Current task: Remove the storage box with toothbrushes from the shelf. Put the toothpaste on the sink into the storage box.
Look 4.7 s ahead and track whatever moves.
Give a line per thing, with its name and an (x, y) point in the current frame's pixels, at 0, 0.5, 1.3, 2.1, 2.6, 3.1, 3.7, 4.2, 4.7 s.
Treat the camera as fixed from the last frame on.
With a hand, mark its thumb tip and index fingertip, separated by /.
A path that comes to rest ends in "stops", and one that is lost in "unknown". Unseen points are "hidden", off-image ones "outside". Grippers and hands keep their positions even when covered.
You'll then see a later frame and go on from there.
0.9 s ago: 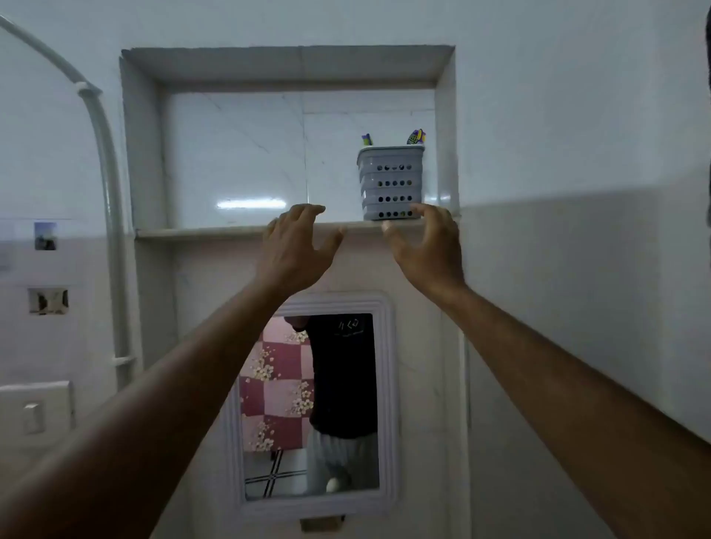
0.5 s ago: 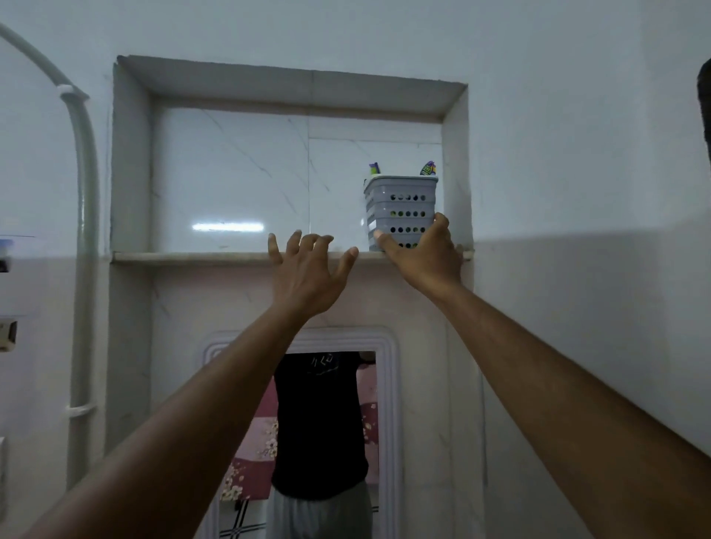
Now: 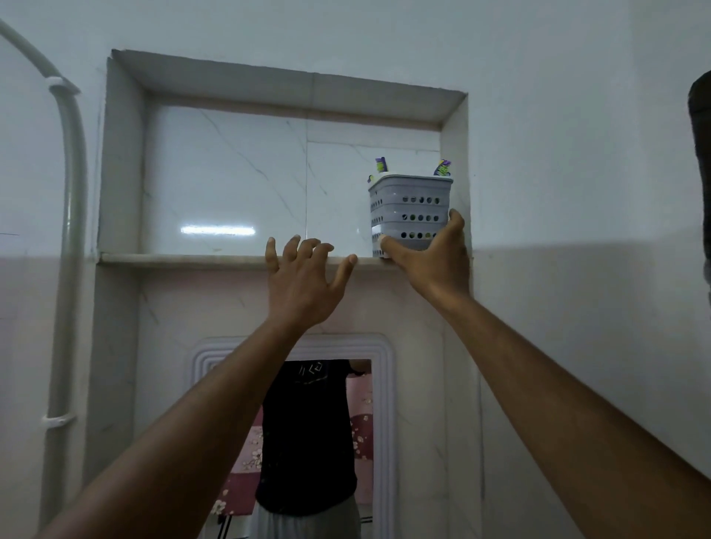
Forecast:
gray perforated toothbrush holder: (410, 214) (433, 231) outside outside outside outside outside outside outside
left hand: (350, 257)/(330, 251) (353, 261)/(335, 248) outside/(325, 517) outside outside outside outside outside outside
right hand: (377, 236)/(442, 212) (383, 233)/(469, 208) outside/(476, 511) outside outside outside outside outside outside

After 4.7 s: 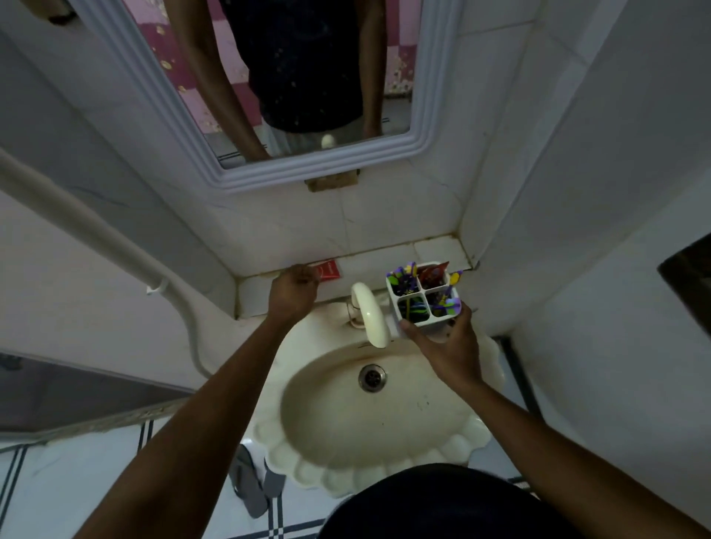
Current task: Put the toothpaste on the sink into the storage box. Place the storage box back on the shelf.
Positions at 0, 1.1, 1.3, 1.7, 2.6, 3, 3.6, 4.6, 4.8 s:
gray perforated toothbrush holder: (423, 300) (424, 301) (425, 299) (424, 303) (426, 295) (434, 268) (644, 25) hidden hidden
red toothpaste tube: (432, 276) (433, 277) (435, 276) (434, 276) (430, 260) (448, 217) outside hidden hidden
red and purple Colgate tube: (315, 272) (347, 221) (390, 251) (416, 294) (418, 291) (435, 247) outside hidden hidden
left hand: (316, 279)/(318, 278) (364, 227)/(341, 204) (395, 242)/(379, 232) (414, 278)/(408, 274) (403, 278)/(397, 281) (383, 250)/(369, 235) (440, 15)/outside unknown
right hand: (404, 323)/(446, 297) (398, 324)/(445, 298) (400, 323)/(448, 298) (396, 327)/(449, 297) (397, 314)/(447, 278) (403, 278)/(469, 238) outside unknown

